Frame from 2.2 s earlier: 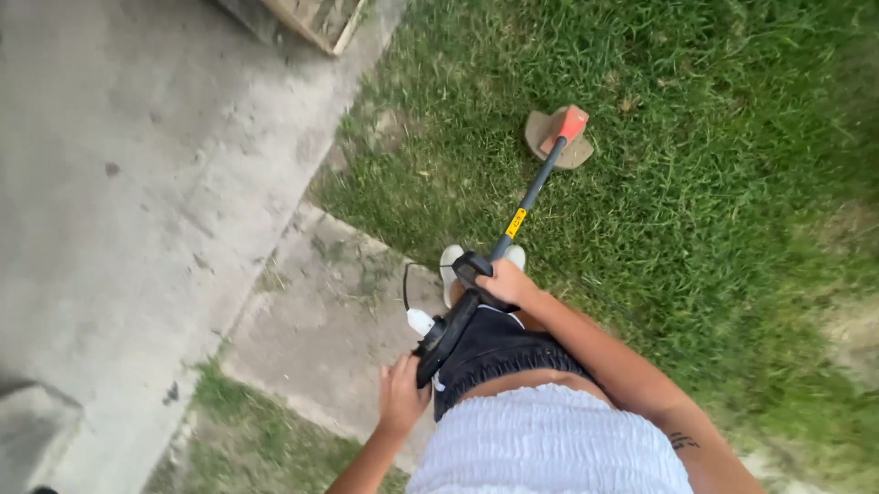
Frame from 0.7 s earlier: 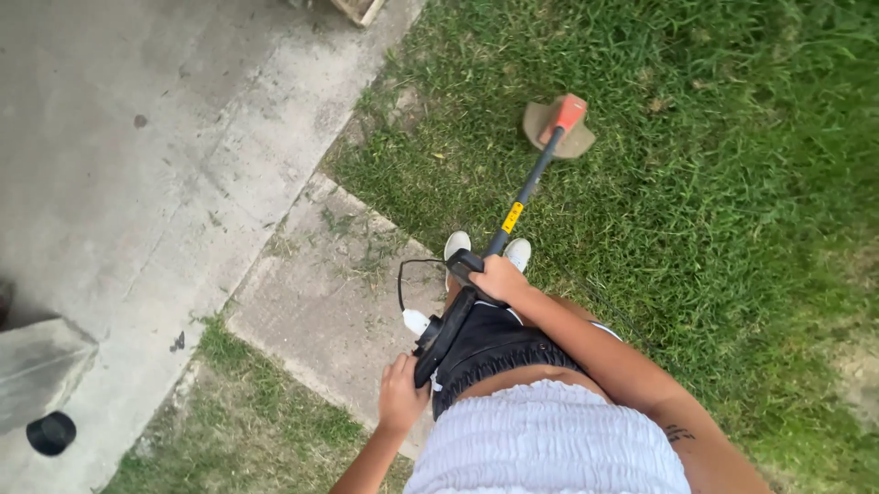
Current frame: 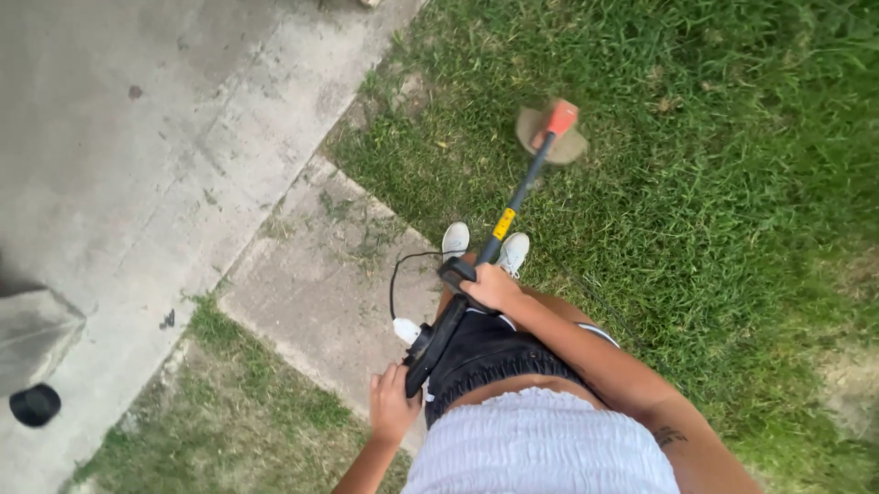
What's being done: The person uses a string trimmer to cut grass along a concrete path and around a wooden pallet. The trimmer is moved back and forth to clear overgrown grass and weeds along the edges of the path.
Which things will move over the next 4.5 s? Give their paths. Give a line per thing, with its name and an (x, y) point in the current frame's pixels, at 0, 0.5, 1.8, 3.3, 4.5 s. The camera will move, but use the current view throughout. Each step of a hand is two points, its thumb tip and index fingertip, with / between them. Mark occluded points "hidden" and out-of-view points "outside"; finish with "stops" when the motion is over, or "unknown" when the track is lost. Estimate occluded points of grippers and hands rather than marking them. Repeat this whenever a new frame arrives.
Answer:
string trimmer with orange head: (500, 231) (438, 229) (525, 143) (524, 124) (419, 264)
left hand: (413, 388)/(413, 376) (418, 415)/(411, 395) (435, 293)/(434, 276) (428, 263)/(425, 249) (366, 417)/(361, 402)
right hand: (464, 283)/(474, 293) (421, 296)/(436, 296) (492, 191)/(503, 199) (488, 178)/(498, 186) (394, 311)/(408, 314)

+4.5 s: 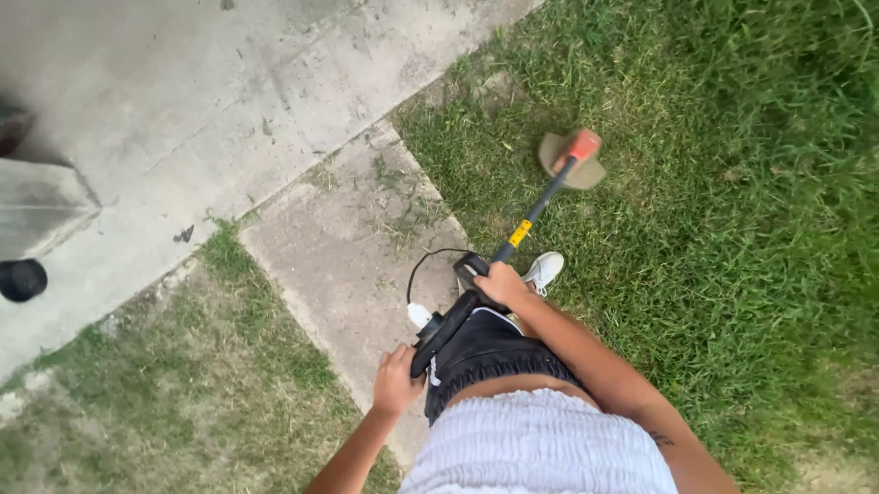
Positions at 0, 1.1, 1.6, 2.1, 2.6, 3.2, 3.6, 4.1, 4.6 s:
string trimmer with orange head: (514, 240) (402, 244) (409, 219) (435, 212) (468, 175) (504, 111) (537, 88) (557, 104) (515, 151)
left hand: (418, 372)/(418, 356) (380, 403)/(371, 388) (463, 375)/(446, 367) (504, 364)/(484, 355) (521, 338)/(502, 325) (520, 276)/(505, 262) (517, 249)/(505, 236) (520, 260)/(507, 246) (531, 321)/(513, 304)
right hand: (477, 278)/(486, 285) (388, 294)/(405, 295) (418, 275)/(433, 271) (449, 265)/(461, 261) (478, 231)/(494, 230) (506, 164)/(513, 166) (526, 146)/(536, 150) (537, 160)/(548, 166) (514, 206)/(530, 208)

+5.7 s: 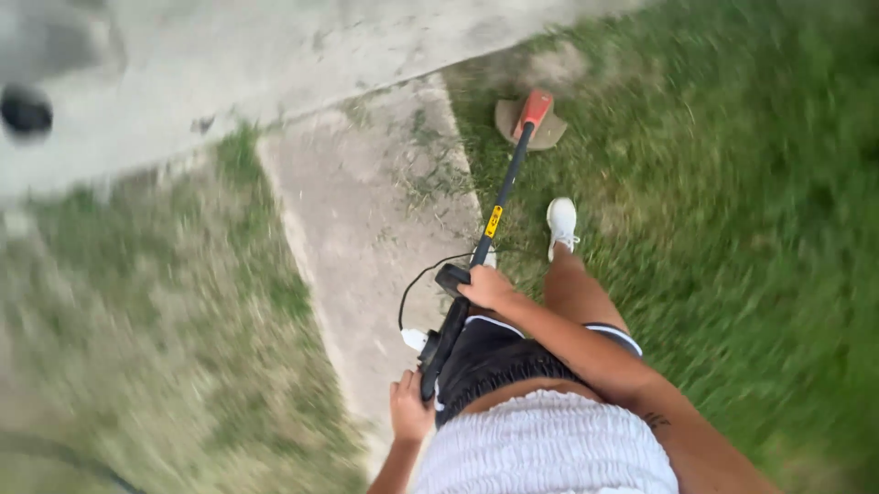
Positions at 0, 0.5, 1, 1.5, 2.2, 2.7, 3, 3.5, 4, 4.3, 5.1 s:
string trimmer with orange head: (490, 229) (517, 332) (496, 437) (472, 473) outside outside outside outside outside outside outside
left hand: (430, 394)/(422, 371) (380, 441)/(388, 419) outside outside outside outside outside outside outside outside outside
right hand: (458, 286)/(473, 287) (461, 367)/(472, 373) (442, 470)/(451, 469) outside outside outside outside outside outside outside outside

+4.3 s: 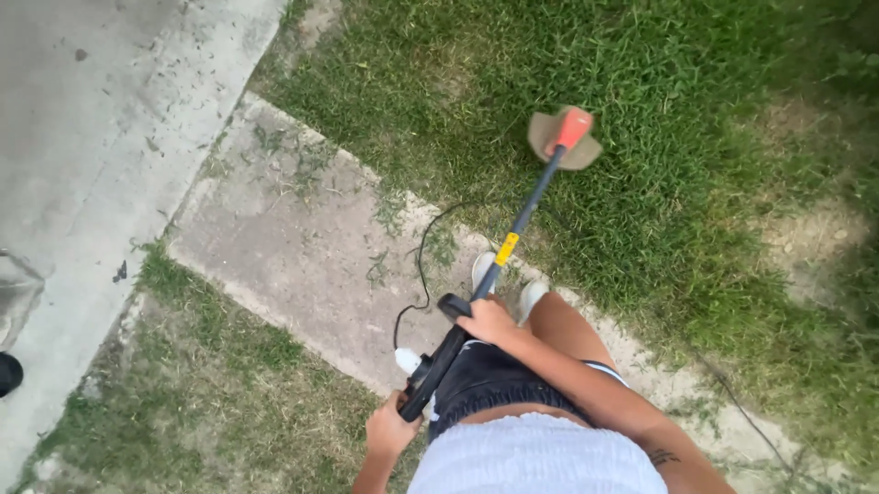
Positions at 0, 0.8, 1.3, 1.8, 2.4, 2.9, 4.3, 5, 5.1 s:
string trimmer with orange head: (503, 255) (538, 256) (535, 259) (582, 257) (570, 252) (511, 258) (514, 267) (454, 275) (463, 273)
left hand: (420, 414)/(407, 406) (497, 426)/(485, 418) (512, 437)/(499, 422) (497, 413)/(490, 405) (497, 410)/(487, 404) (506, 436)/(494, 431) (497, 438)/(488, 436) (476, 453)/(467, 448) (471, 450)/(461, 442)
right hand: (460, 319)/(468, 325) (519, 324)/(527, 328) (518, 331)/(527, 335) (549, 318)/(554, 325) (537, 311)/(545, 321) (503, 330)/(514, 329) (501, 331)/(513, 334) (450, 342)/(468, 343) (454, 339)/(470, 339)

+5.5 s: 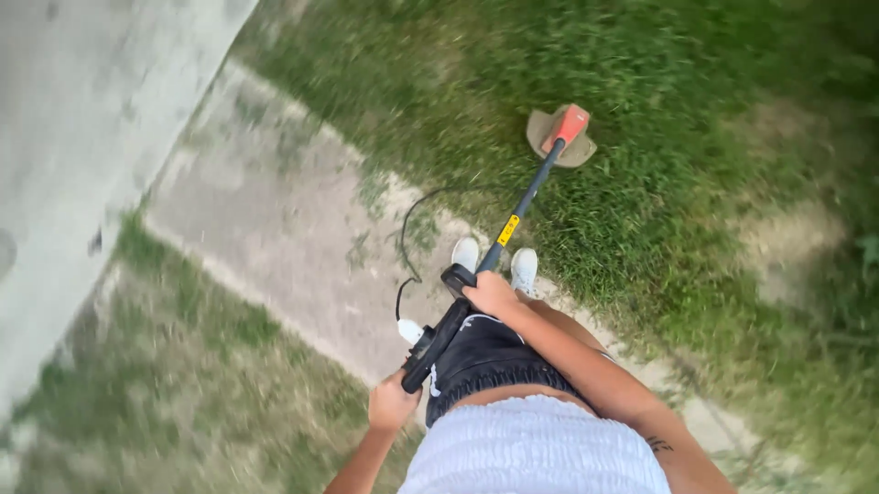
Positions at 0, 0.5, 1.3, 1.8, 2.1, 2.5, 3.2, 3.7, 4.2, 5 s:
string trimmer with orange head: (504, 237) (629, 263) (693, 315) (656, 301) (668, 289) (740, 276) (840, 284) (823, 275) (872, 280) outside
left hand: (416, 387)/(413, 383) (502, 383)/(496, 370) (544, 397)/(536, 387) (533, 425)/(520, 412) (532, 409)/(527, 378) (593, 384)/(587, 357) (689, 402)/(677, 395) (700, 419)/(682, 406) (715, 401)/(703, 391) (738, 362)/(726, 349)
right hand: (466, 288)/(476, 296) (583, 305)/(585, 311) (633, 337)/(634, 345) (612, 347)/(612, 354) (619, 335)/(625, 340) (689, 317)/(690, 324) (799, 326)/(803, 339) (805, 332)/(800, 338) (834, 323)/(833, 336) (847, 314)/(839, 323)

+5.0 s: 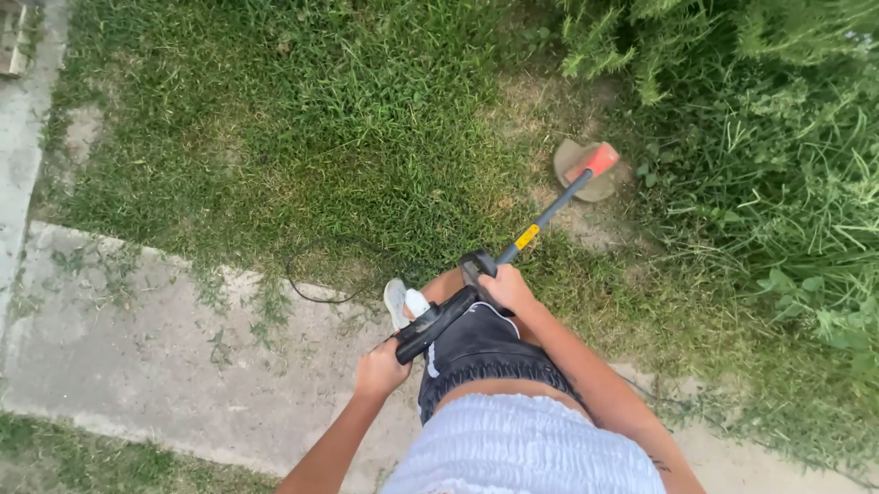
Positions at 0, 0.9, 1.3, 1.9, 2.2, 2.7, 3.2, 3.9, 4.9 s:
string trimmer with orange head: (521, 243) (428, 245) (352, 266) (307, 204) (359, 167) (369, 166) (337, 204) (379, 152) (334, 239)
left hand: (407, 359)/(398, 351) (399, 418)/(384, 410) (399, 436)/(383, 431) (337, 377)/(329, 374) (364, 335)/(355, 331) (414, 334)/(402, 332) (451, 344)/(442, 353) (406, 321)/(395, 317) (470, 358)/(461, 366)
right hand: (480, 280)/(487, 288) (408, 306)/(421, 312) (358, 332)/(371, 324) (304, 267)/(319, 266) (352, 221)/(366, 217) (372, 223)/(387, 223) (362, 253)/(374, 250) (383, 207)/(396, 209) (363, 284)/(375, 277)

